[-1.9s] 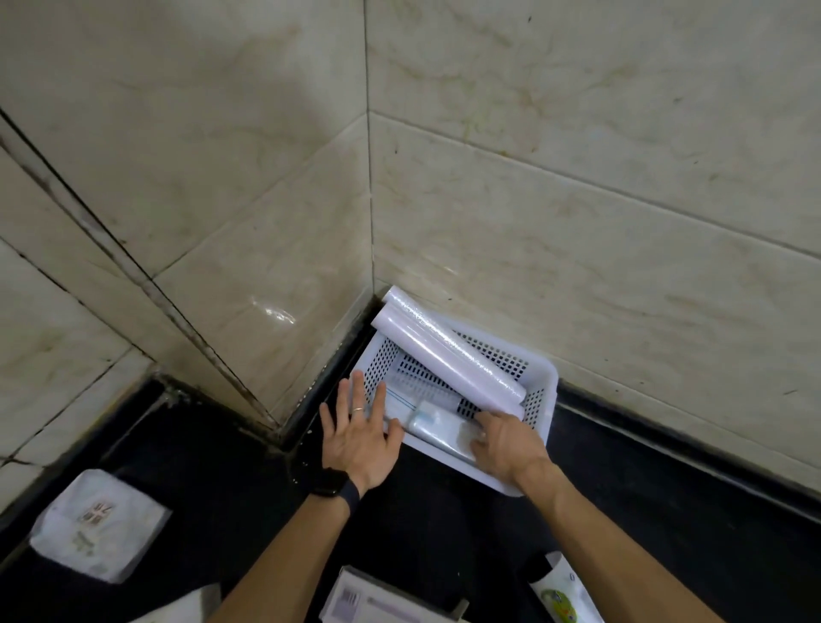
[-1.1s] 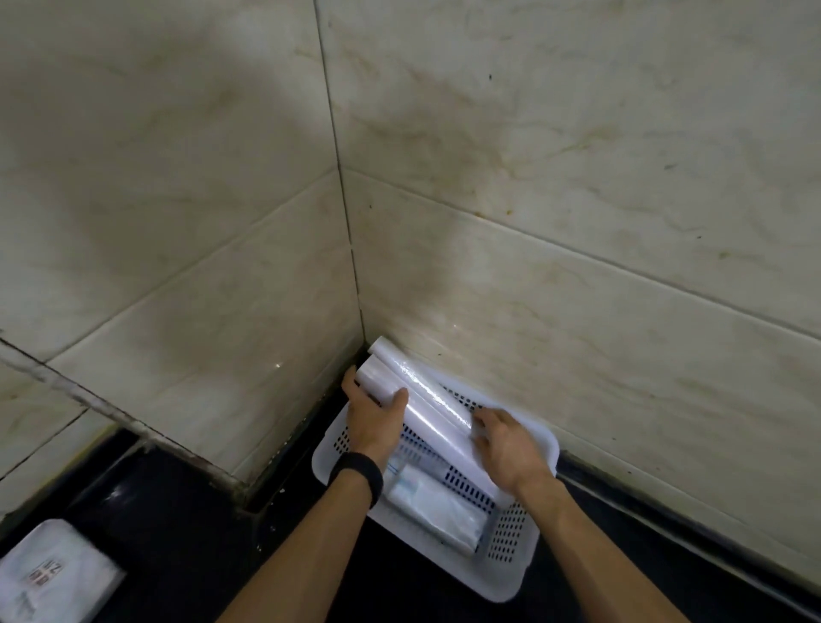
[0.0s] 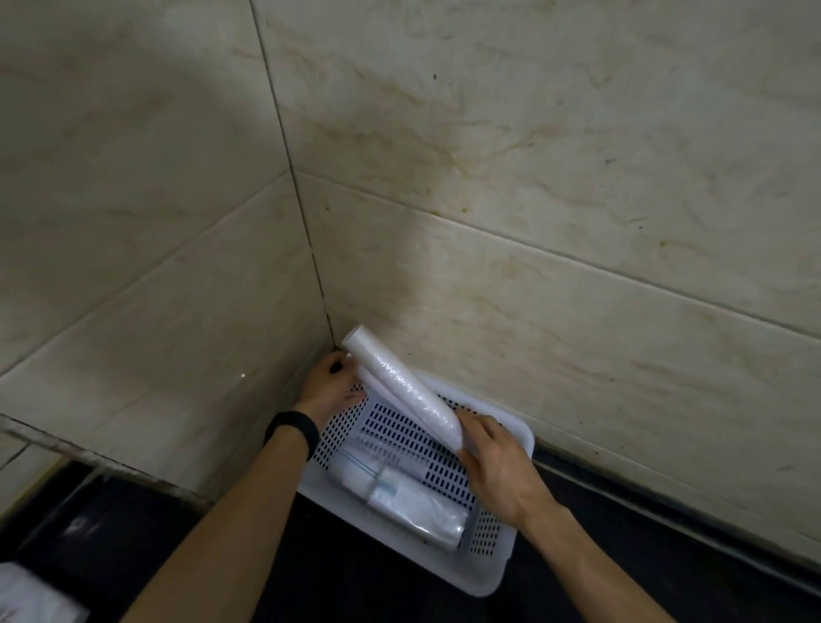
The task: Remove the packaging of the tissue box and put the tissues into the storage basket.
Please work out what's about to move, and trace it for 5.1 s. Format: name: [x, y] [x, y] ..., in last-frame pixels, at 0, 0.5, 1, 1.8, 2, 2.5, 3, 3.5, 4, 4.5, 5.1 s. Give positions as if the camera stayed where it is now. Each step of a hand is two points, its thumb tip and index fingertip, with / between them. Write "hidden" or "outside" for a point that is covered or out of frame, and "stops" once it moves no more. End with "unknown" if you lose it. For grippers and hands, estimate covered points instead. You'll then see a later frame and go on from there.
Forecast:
thin shiny cling film roll: [410, 392] [414, 384] [393, 417] [396, 423] [406, 427] stops
thick pale lilac film roll: [395, 401] [395, 396] [407, 391] [419, 400] stops
white and blue plastic bag roll: [418, 507] [418, 507] [418, 507] [418, 507] [409, 504] [420, 510] [456, 465] [371, 482] [372, 490] [384, 510] [384, 510]
folded clear zip bags: [362, 465] [362, 465] [362, 465] [379, 468] [389, 464] [374, 484] [389, 479] [310, 423] [364, 454] [389, 484] [390, 491]
left hand: [359, 362]/[360, 357] [358, 373]/[356, 367] [349, 354]/[347, 367] [355, 462]/[376, 443] [374, 472]/[388, 435] [361, 470]/[377, 459] [366, 480]/[363, 478] [299, 439]/[300, 417] [337, 459]/[338, 466] [365, 480]/[382, 463] [382, 490]/[392, 463]
right hand: [463, 446]/[458, 403] [464, 440]/[457, 402] [439, 468]/[439, 428] [448, 484]/[454, 464] [441, 515]/[438, 497] [446, 515]/[448, 510] [470, 490]/[478, 466] [393, 486]/[393, 468] [416, 502]/[422, 469] [467, 533]/[469, 516] [469, 518]/[487, 477]

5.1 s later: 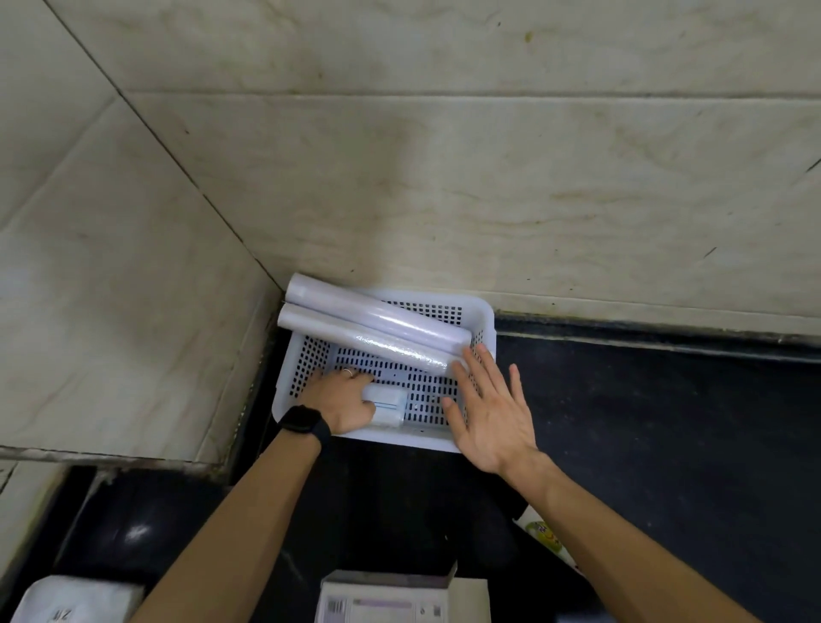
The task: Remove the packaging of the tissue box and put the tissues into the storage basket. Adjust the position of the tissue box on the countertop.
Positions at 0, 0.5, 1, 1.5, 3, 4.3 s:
folded clear zip bags: [378, 401] [360, 392] stops
crumpled white tissue pack: [74, 602] [74, 602] [74, 602] [74, 602] [74, 602] outside
rectangular white tissue pack: hidden hidden outside outside outside [88, 506]
left hand: [368, 401]/[373, 377] [362, 421]/[356, 386] [371, 597]/[354, 541] outside outside outside
right hand: [449, 395]/[458, 357] [451, 398]/[450, 364] [555, 595]/[536, 523] outside outside [108, 556]/[91, 486]

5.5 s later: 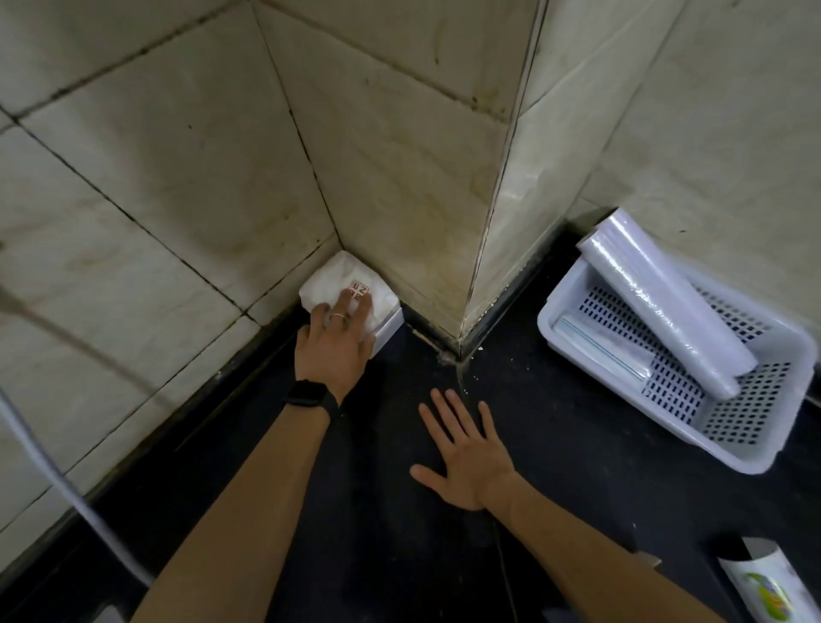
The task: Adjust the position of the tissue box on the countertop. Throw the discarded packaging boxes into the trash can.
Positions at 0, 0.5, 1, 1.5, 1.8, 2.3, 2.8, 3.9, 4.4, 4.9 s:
small open lilac cardboard box: [568, 544] [568, 544] [568, 544] [570, 549] [657, 595] outside hidden hidden hidden outside
long printed cling film package: [770, 584] [770, 584] [770, 584] [721, 609] [742, 612] outside outside hidden outside outside
left hand: [369, 342]/[360, 303] [356, 384]/[351, 329] [533, 586]/[535, 514] [577, 580]/[606, 523] outside/[662, 548] outside unknown
right hand: [414, 465]/[425, 401] [414, 462]/[425, 401] outside/[690, 607] outside outside outside unknown

